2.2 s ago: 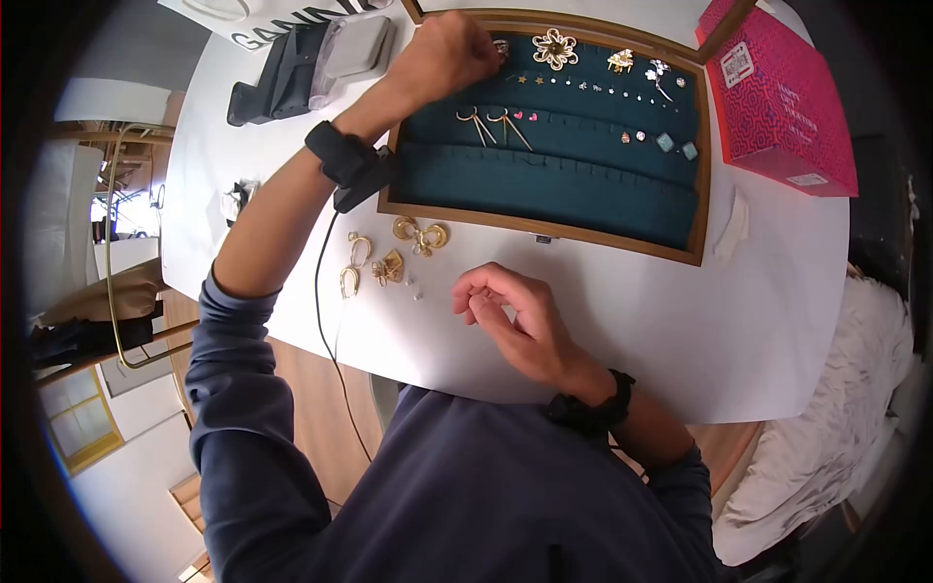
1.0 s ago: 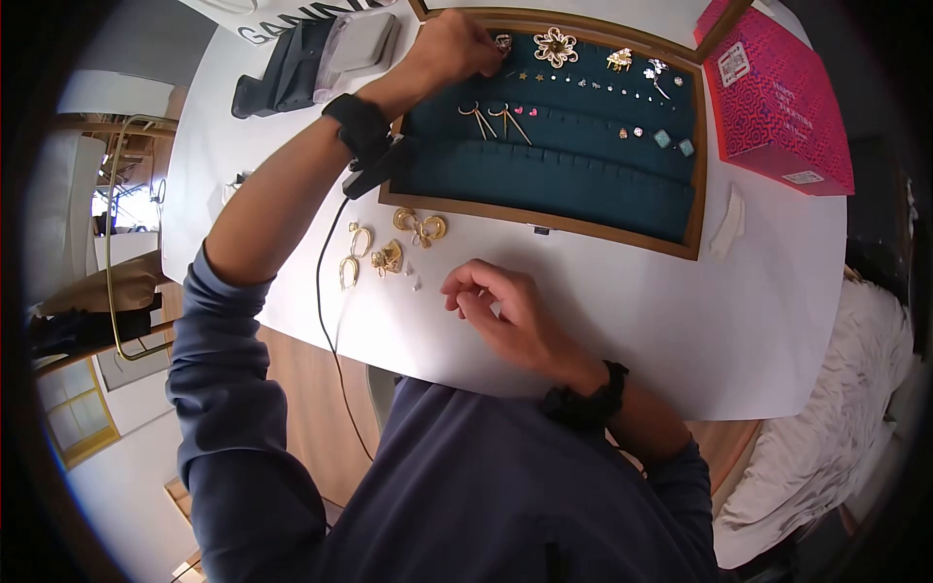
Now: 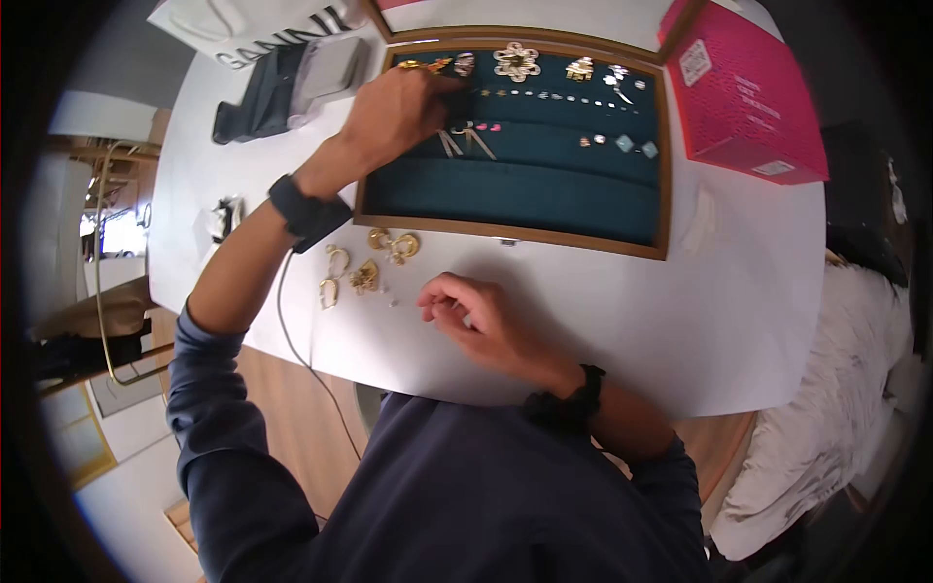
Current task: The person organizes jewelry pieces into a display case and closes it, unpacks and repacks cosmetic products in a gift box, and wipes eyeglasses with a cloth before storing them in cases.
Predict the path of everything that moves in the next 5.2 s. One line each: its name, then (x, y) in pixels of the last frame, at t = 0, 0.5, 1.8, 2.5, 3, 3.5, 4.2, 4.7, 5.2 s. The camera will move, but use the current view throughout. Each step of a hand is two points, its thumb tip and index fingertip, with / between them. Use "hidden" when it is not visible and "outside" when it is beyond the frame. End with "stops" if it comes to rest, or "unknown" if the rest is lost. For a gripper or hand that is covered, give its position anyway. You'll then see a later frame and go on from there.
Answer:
chunky gold hoop earring: (407, 245) (407, 245) (407, 245) (427, 258) stops
small gold clip earring: hidden hidden hidden (341, 287) (341, 287) (342, 287) (389, 346) (413, 332) (426, 302)
small gold clip earring: hidden hidden hidden (347, 287) (347, 287) (347, 287) (347, 287) (347, 287) (328, 290)
left hand: (434, 100)/(460, 79) (406, 87)/(428, 39) (361, 293)/(358, 270) (314, 298)/(308, 284) (347, 300)/(331, 276) (331, 296)/(325, 285) (375, 345)/(385, 349) (332, 304)/(325, 294) (333, 289)/(326, 281)
right hand: (435, 309)/(429, 302) (433, 313)/(424, 306) (407, 309)/(399, 305) (441, 276)/(425, 255) (404, 317)/(376, 297) (416, 313)/(388, 294) (400, 347)/(376, 336) (419, 341)/(410, 337) (429, 309)/(425, 303)

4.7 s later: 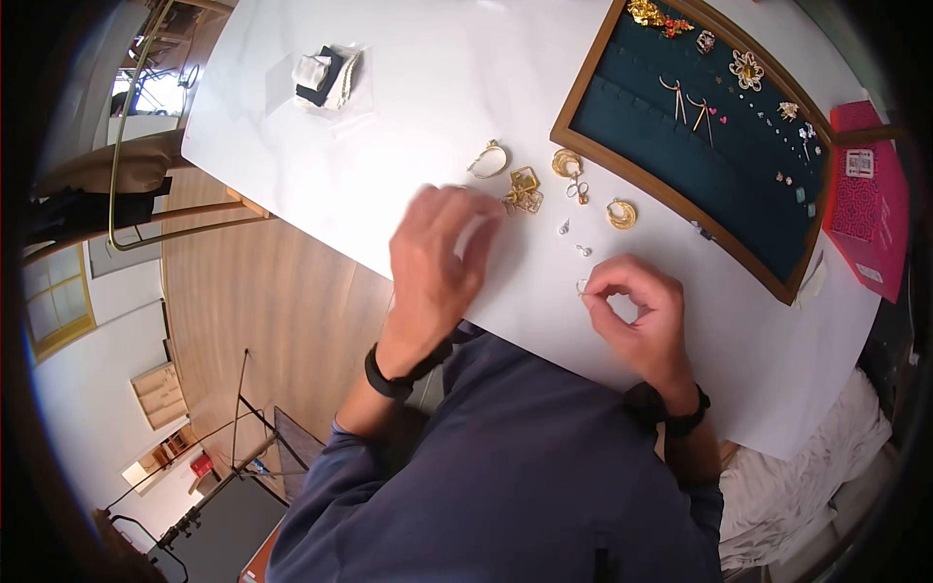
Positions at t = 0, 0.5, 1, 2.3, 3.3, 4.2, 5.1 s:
square gold earring: (531, 200) (531, 200) (531, 200) (537, 232) (520, 224) stops
square gold earring: (523, 179) (523, 179) (523, 179) (523, 179) (525, 184) hidden (438, 149)
small gold clip earring: (583, 287) (616, 261) (624, 257) (644, 264) (635, 261) (660, 258) (645, 237)
left hand: (486, 218)/(490, 204) (493, 201)/(487, 187) (453, 208)/(454, 187) (501, 237)/(507, 229) (519, 172)/(527, 170) (428, 149)/(446, 139) (463, 210)/(473, 200)
right hand: (588, 301)/(587, 295) (622, 272)/(620, 263) (632, 266)/(628, 259) (652, 270)/(648, 266) (645, 274)/(639, 271) (666, 257)/(662, 257) (672, 260)/(647, 226)

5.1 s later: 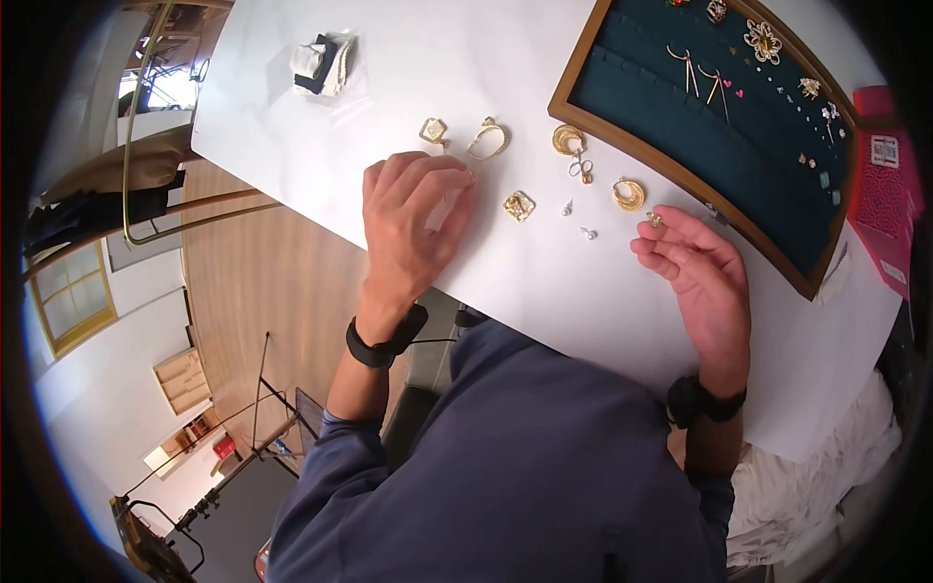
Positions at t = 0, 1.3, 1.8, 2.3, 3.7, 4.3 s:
square gold earring: (519, 206) (476, 200) (417, 178) (407, 184) (457, 206) (457, 206)
small gold clip earring: (655, 220) (630, 226) (635, 237) (647, 244) stops
small gold clip earring: (446, 144) (446, 144) (446, 144) (446, 144) (446, 144) (470, 120)
left hand: (459, 192)/(466, 182) (444, 180)/(468, 176) (391, 186)/(405, 170) (385, 199)/(396, 184) (434, 179)/(429, 170) (445, 107)/(465, 118)
right hand: (683, 246)/(656, 208) (661, 251)/(633, 216) (655, 250)/(632, 225) (657, 253)/(651, 243) (659, 256)/(653, 241) (656, 250)/(648, 236)

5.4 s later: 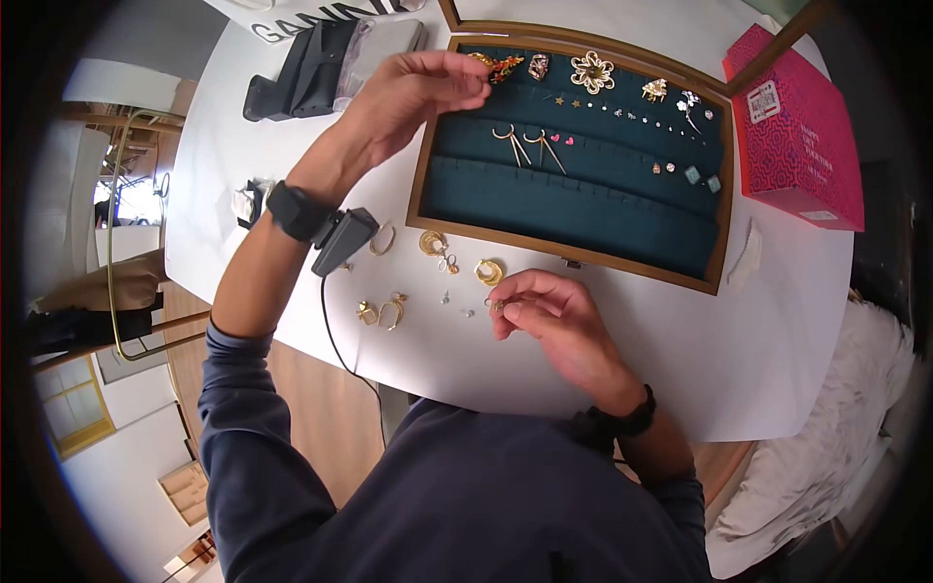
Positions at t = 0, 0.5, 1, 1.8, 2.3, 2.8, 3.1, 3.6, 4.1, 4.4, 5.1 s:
small gold clip earring: hidden hidden (523, 66) (511, 76) (517, 89) stops
left hand: (471, 81)/(489, 72) (484, 50)/(498, 48) (518, 73)/(535, 27) (513, 79)/(538, 58) (489, 62)/(525, 54) (520, 137)/(531, 130) (502, 271)/(523, 255) (503, 239)/(511, 224) (491, 90)/(520, 67) (483, 83)/(506, 74) (491, 93)/(505, 88)

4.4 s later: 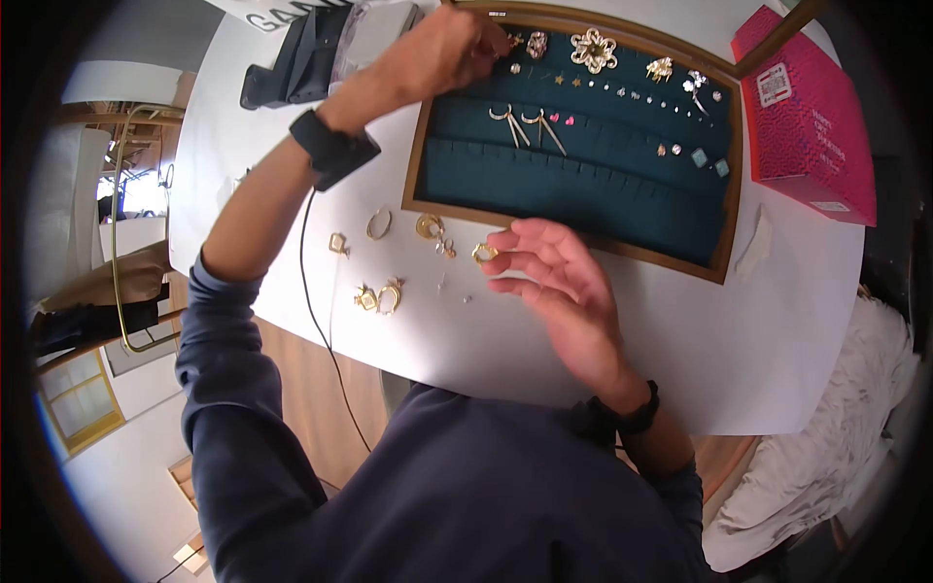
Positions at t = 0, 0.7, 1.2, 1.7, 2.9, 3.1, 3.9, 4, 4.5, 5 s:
round gold brooch: (466, 46) (466, 46) (466, 46) (466, 46) (466, 46) (466, 46) (466, 46) (461, 45) (466, 46) (446, 166)
left hand: (480, 63)/(503, 53) (487, 73)/(502, 67) (462, 66)/(496, 54) (423, 33)/(439, 23) (510, 40)/(516, 21) (510, 39)/(513, 19) (466, 26)/(470, 13) (465, 38)/(469, 22) (467, 48)/(477, 15) (438, 179)/(461, 145)
right hand: (524, 289)/(514, 227) (524, 289)/(511, 229) (523, 289)/(509, 240) (500, 314)/(485, 313) (501, 330)/(489, 335) unknown

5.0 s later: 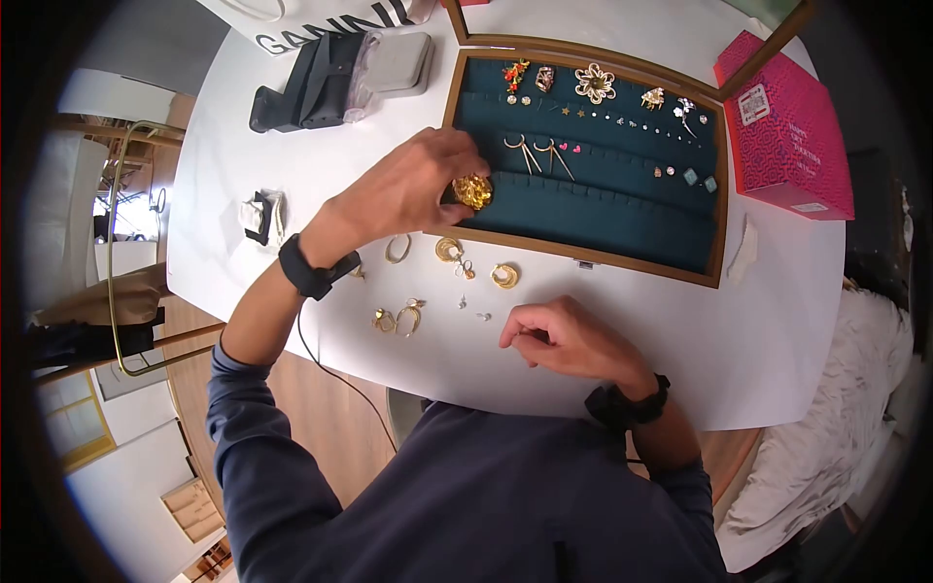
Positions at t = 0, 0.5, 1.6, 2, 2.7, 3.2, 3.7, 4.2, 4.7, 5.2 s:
round gold brooch: (471, 191) (469, 212) stops
red and green enamel brooch: (515, 74) (515, 74) (516, 194) (508, 218) (509, 215) (509, 219) (509, 210) stops
rectangular jeweled brooch: (544, 79) (544, 79) (544, 79) (544, 79) (544, 79) (544, 79) (552, 75) (546, 216) (536, 223) (536, 223)
left hand: (459, 203)/(481, 172) (450, 191)/(465, 184) (526, 157)/(531, 148) (499, 199)/(507, 188) (493, 208)/(513, 207) (494, 217)/(517, 219) (556, 74)/(548, 61) (548, 214)/(546, 207) (541, 177)/(541, 178) (597, 85)/(596, 68)

